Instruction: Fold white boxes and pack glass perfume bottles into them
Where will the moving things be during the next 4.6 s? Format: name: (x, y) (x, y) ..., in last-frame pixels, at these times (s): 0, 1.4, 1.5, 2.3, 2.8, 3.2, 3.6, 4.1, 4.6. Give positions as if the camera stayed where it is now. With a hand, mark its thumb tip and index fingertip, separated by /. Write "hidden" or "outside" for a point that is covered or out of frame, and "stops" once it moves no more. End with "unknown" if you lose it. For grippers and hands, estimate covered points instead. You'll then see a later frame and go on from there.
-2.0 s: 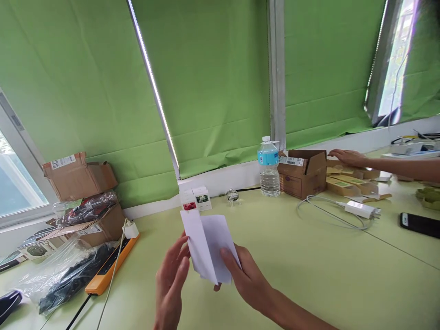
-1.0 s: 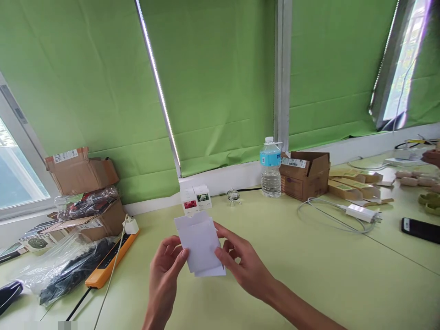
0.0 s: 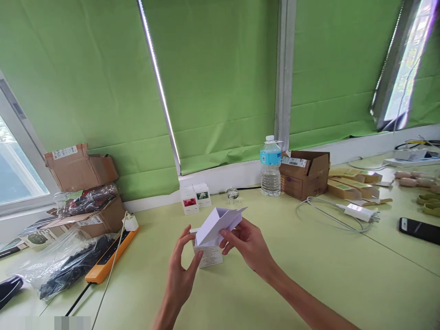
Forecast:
white folded paper insert: (218, 226) (216, 237) (216, 235) (217, 233) (214, 235) (212, 236) (210, 236) (209, 237) (207, 240)
right hand: (224, 231)/(221, 225) (219, 238)/(219, 233) (220, 236)/(221, 230) (222, 236)/(227, 238) (223, 239)/(222, 217) (225, 237)/(220, 223) (228, 235)/(217, 222) (229, 240)/(215, 230) (219, 247)/(212, 239)

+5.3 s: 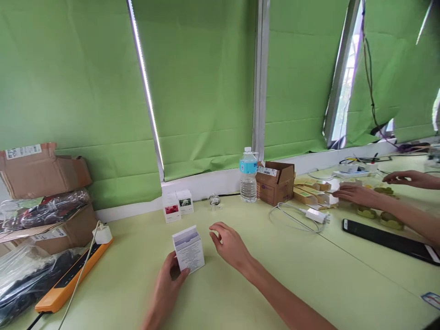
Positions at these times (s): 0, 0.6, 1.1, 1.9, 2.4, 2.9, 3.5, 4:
white folded paper insert: (187, 241) (184, 239) (185, 240) (185, 240) (186, 238) (182, 236) (175, 230) (175, 230)
white perfume box: (190, 252) (186, 249) (185, 249) (185, 247) (186, 247) (183, 247) (177, 239) (177, 239)
glass perfume bottle: (214, 201) (214, 201) (214, 201) (211, 198) (212, 203) (213, 231) (202, 255) (196, 260)
left hand: (190, 267)/(186, 256) (186, 264)/(181, 249) (178, 254)/(173, 242) (180, 255)/(175, 241) (178, 253)/(173, 242) (183, 261)/(179, 247) (173, 250)/(159, 240) (192, 267)/(185, 248)
right hand: (212, 233)/(208, 231) (217, 235)/(216, 223) (209, 212)/(221, 202) (207, 202)/(217, 193) (208, 206)/(216, 198) (208, 237)/(216, 220) (197, 270)/(205, 236) unknown

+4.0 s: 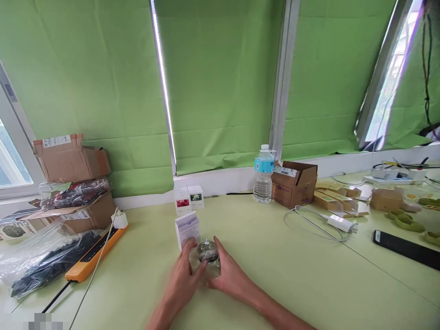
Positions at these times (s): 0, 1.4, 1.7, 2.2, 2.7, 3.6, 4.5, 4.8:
left hand: (203, 259)/(196, 241) (203, 260)/(201, 253) stops

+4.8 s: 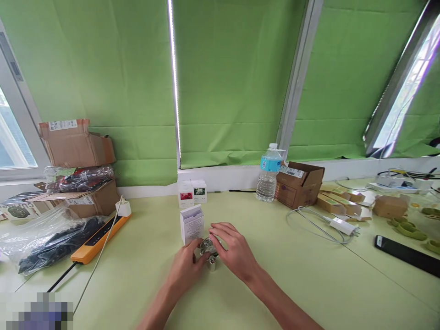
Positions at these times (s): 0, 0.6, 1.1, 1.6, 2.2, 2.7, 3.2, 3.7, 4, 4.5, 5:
white folded paper insert: (192, 214) (192, 214) (192, 214) (192, 214) (192, 214) (192, 214) (192, 214) (192, 214) (192, 214) (192, 214) (201, 222)
glass perfume bottle: (207, 248) (209, 245) (208, 244) (209, 247) (209, 247) (209, 248) (209, 248) (210, 247) (211, 247) (210, 248) (216, 241)
clear perfume bottle cap: (212, 264) (212, 261) (209, 255) (212, 233) (210, 234) (210, 235) (211, 236) (211, 234) (211, 235) (211, 235) (222, 227)
left hand: (208, 253)/(207, 246) (206, 253)/(206, 246) (204, 254)/(207, 247) (207, 254)/(207, 245) (208, 254)/(207, 245) (208, 254)/(207, 246) (208, 253)/(208, 245) (206, 258)/(207, 247) (206, 258)/(203, 242) (192, 236)/(185, 225) (191, 240)/(189, 232)
right hand: (214, 236)/(207, 233) (213, 265)/(214, 262) (212, 260)/(207, 255) (217, 234)/(210, 226) (215, 237)/(207, 230) (215, 238)/(207, 234) (213, 238)/(207, 237) (214, 249)/(212, 229) (209, 253)/(212, 235) (206, 258)/(210, 236) (212, 253)/(216, 236)

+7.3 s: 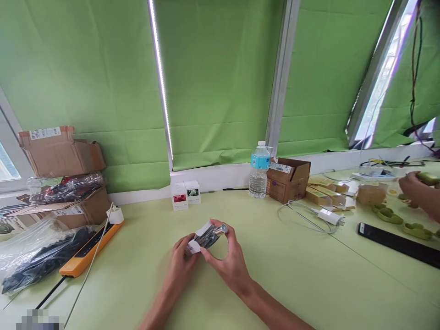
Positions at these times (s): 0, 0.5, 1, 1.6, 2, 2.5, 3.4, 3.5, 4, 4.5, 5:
glass perfume bottle: (208, 237) (208, 237) (208, 240) (204, 240) (201, 240) (198, 240) hidden hidden hidden hidden hidden
clear perfume bottle cap: (222, 229) (220, 234) (216, 236) (208, 238) (204, 238) (198, 240) hidden hidden hidden hidden hidden
left hand: (196, 253)/(196, 236) (197, 250)/(196, 236) (199, 252)/(198, 237) (198, 253)/(199, 239) (198, 254)/(199, 238) (198, 255)/(201, 239) (188, 241)/(186, 236) (189, 240)/(185, 234) (188, 244)/(190, 232) stops
right hand: (209, 248)/(215, 223) (210, 244)/(214, 227) (212, 241)/(211, 234) (211, 241)/(205, 244) (209, 243)/(201, 240) (213, 242)/(208, 234) (213, 241)/(213, 227) (213, 241)/(210, 226) (211, 243)/(204, 234) stops

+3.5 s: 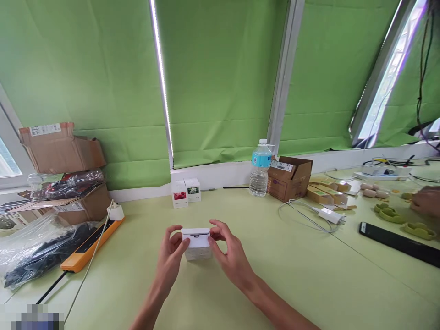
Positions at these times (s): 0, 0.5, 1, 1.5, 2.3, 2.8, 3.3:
left hand: (188, 237)/(185, 231) (187, 241)/(190, 229) (190, 239)/(193, 232) (187, 237)/(192, 231) (187, 235)/(191, 229) (189, 237)/(191, 230) (197, 252)/(193, 237)
right hand: (212, 238)/(210, 224) (210, 240)/(203, 231) (211, 239)/(202, 230) (211, 239)/(203, 231) (211, 240)/(205, 227) (204, 248)/(200, 242) (204, 255)/(201, 239)

